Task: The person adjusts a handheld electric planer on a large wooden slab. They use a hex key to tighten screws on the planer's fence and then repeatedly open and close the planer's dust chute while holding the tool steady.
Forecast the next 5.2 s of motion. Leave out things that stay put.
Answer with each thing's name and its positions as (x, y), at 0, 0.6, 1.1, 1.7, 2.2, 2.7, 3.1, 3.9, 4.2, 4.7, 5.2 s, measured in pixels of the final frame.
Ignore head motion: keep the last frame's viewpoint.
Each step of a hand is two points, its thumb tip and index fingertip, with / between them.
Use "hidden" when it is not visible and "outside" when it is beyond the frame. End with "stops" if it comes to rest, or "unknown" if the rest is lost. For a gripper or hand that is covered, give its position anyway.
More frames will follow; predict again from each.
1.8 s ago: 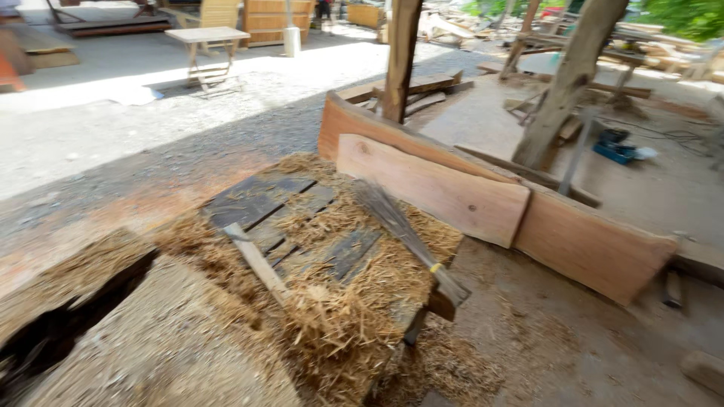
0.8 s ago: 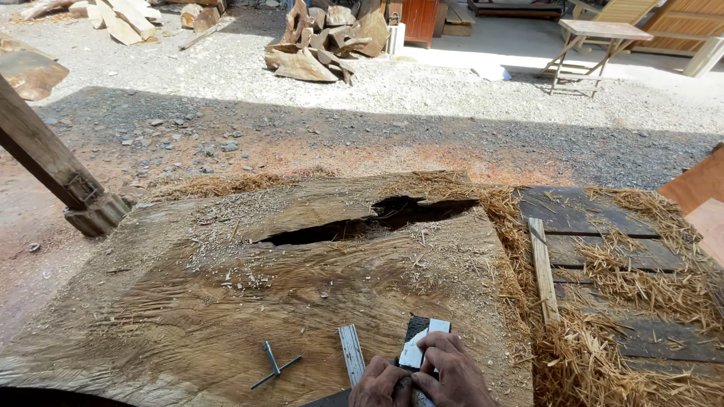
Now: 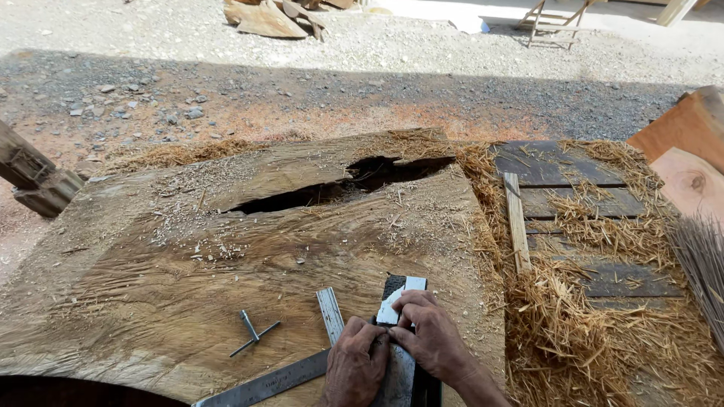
teal electric planer with metal sole: (398, 360) (401, 361) (398, 369) (395, 376) (390, 380) (384, 371) (378, 368) (387, 375) stops
metal T-handle wrench: (253, 335) (253, 335) (253, 335) (253, 335) (253, 335) (253, 335) (250, 326) (359, 314) (379, 311) (392, 319) (393, 319)
left hand: (386, 337)/(382, 332) (386, 338)/(384, 333) (388, 339)/(383, 334) (385, 336)/(381, 335) (383, 338)/(381, 334) (250, 342)/(244, 329) (262, 344)/(255, 332) (346, 310)/(352, 314) (383, 302)/(382, 316) (397, 308)/(393, 321) (391, 312)/(389, 303)
right hand: (391, 338)/(402, 336) (394, 339)/(399, 338) (393, 338)/(403, 336) (394, 337)/(396, 334) (391, 336)/(405, 333) (387, 338)/(394, 337) (382, 332)/(392, 330) (398, 331)/(389, 317) (395, 331)/(388, 321) (391, 333)/(386, 325) (387, 334)/(386, 329)

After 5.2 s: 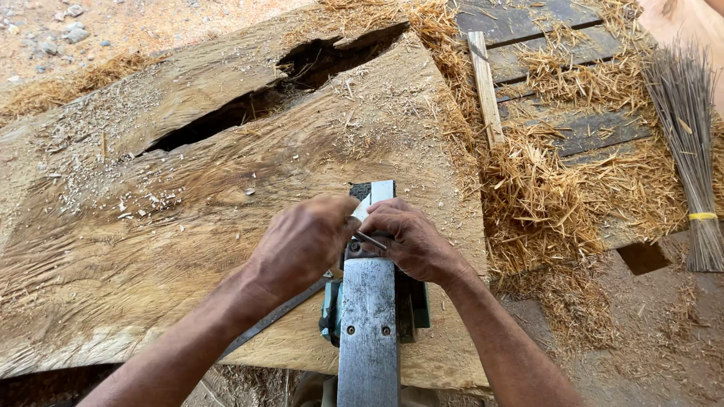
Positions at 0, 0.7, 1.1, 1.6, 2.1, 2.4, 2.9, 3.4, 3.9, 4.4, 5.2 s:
metal T-handle wrench: (362, 235) (359, 233) (358, 232) (358, 250) (358, 218) (376, 228) (342, 238) (346, 237) (360, 263) (383, 266) (377, 253)
left hand: (358, 228)/(355, 218) (367, 237)/(390, 216) (335, 208)/(331, 222) (381, 153)/(387, 154) (365, 244)/(359, 234) (343, 263)/(367, 221) (339, 234)/(346, 223) (357, 230)/(355, 240) (343, 229)/(363, 246) (374, 261)/(362, 276) (363, 218)/(363, 248)
right hand: (361, 249)/(359, 244) (361, 246)/(361, 234) (359, 250)/(358, 243) (359, 250)/(357, 237) (358, 251)/(357, 241) (358, 252)/(357, 239) (367, 242)/(367, 232) (380, 255)/(381, 250) (389, 256)/(388, 253) stops

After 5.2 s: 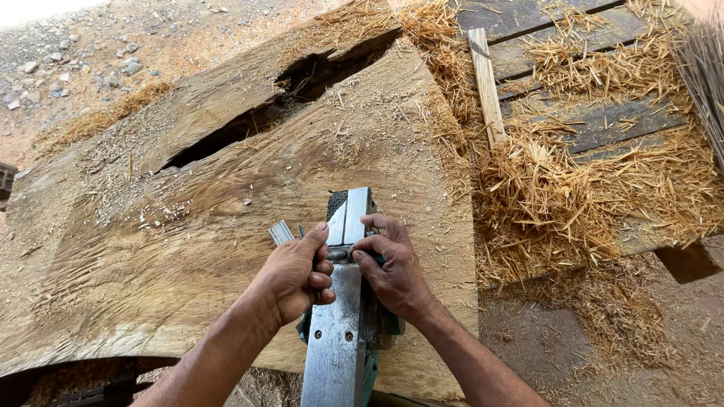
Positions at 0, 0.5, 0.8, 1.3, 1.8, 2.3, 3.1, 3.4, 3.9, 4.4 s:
metal T-handle wrench: (324, 256) (335, 254) (330, 261) (328, 260) (336, 262) (316, 253) (338, 254) (337, 262) (312, 257) (324, 266)
left hand: (321, 222)/(321, 251) (355, 255)/(337, 277) (342, 262)/(310, 278) (320, 226)/(328, 256) (336, 280)/(307, 286) (328, 228)/(333, 263) (347, 244)/(341, 273) (322, 274)/(302, 281) (324, 232)/(322, 269) (313, 229)/(333, 255)

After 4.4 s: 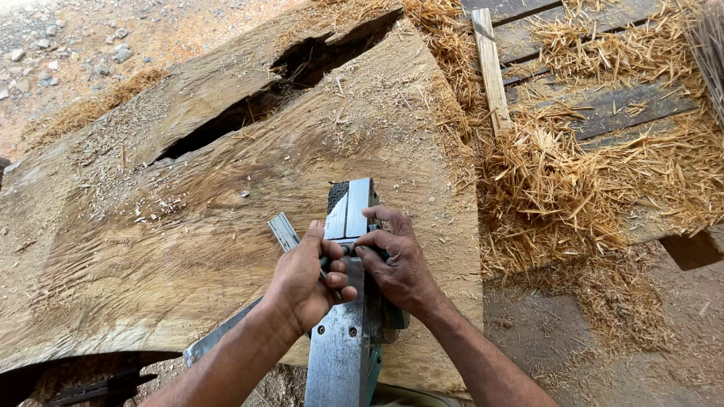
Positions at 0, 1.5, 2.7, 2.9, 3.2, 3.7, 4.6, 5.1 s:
metal T-handle wrench: (326, 262) (326, 261) (323, 249) (316, 252) (328, 262) (340, 261) (324, 258) (318, 242)
left hand: (313, 224)/(335, 251) (317, 223)/(336, 250) (340, 253)/(323, 285) (330, 225)/(334, 269) (317, 223)/(338, 249) (352, 263)/(331, 286) (321, 222)/(336, 253) (342, 227)/(333, 267)

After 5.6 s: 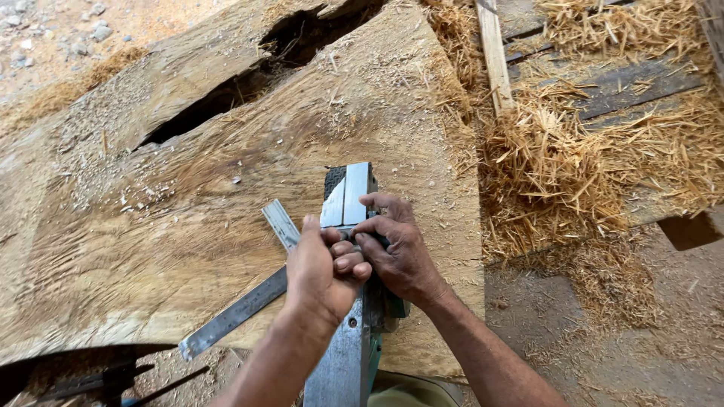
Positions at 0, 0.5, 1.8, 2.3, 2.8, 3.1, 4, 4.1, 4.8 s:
teal electric planer with metal sole: (348, 285) (347, 281) (337, 281) (344, 287) (332, 284) (333, 284) (334, 283) (332, 284) (316, 283)
metal T-handle wrench: (335, 251) (325, 250) (322, 229) (322, 253) (311, 245) (322, 254) (298, 229) (268, 227) (242, 244)
left hand: (305, 219)/(333, 237) (319, 215)/(333, 250) (347, 241)/(330, 260) (292, 219)/(317, 230) (303, 255)/(304, 240) (312, 251)/(319, 246) (309, 227)/(314, 233) (269, 230)/(272, 229) (294, 246)/(299, 236)
right hand: (360, 239)/(358, 238) (359, 240)/(358, 240) (353, 243)/(352, 238) (354, 243)/(352, 237) (353, 243)/(350, 242) (353, 243)/(350, 242) (353, 242)/(349, 240) (352, 245)/(348, 244) (332, 237)/(334, 234)

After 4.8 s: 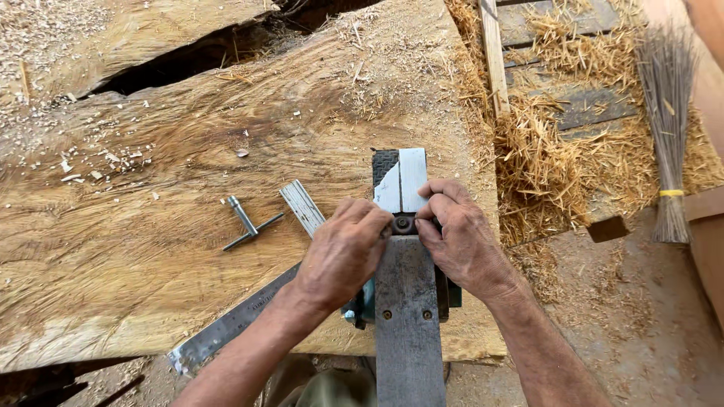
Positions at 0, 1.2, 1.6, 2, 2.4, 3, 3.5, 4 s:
teal electric planer with metal sole: (405, 272) (392, 274) (389, 273) (397, 274) (409, 268) (415, 267) (416, 270) (419, 272)
metal try square: (267, 297) (267, 297) (315, 271) (322, 257) (319, 258) (350, 236) (343, 224) (345, 230)
left hand: (379, 232)/(385, 221) (321, 242)/(320, 226) (274, 294)/(276, 261) (285, 282)/(279, 276) (323, 283)/(320, 280) (399, 294)/(369, 235) (407, 296)/(378, 235) (408, 297)/(384, 235)
right hand: (418, 224)/(424, 221) (411, 231)/(413, 235) (412, 234)/(415, 224) (446, 241)/(444, 203) (461, 248)/(464, 210) (462, 244)/(463, 208) (464, 248)/(465, 209) (465, 251)/(467, 210)

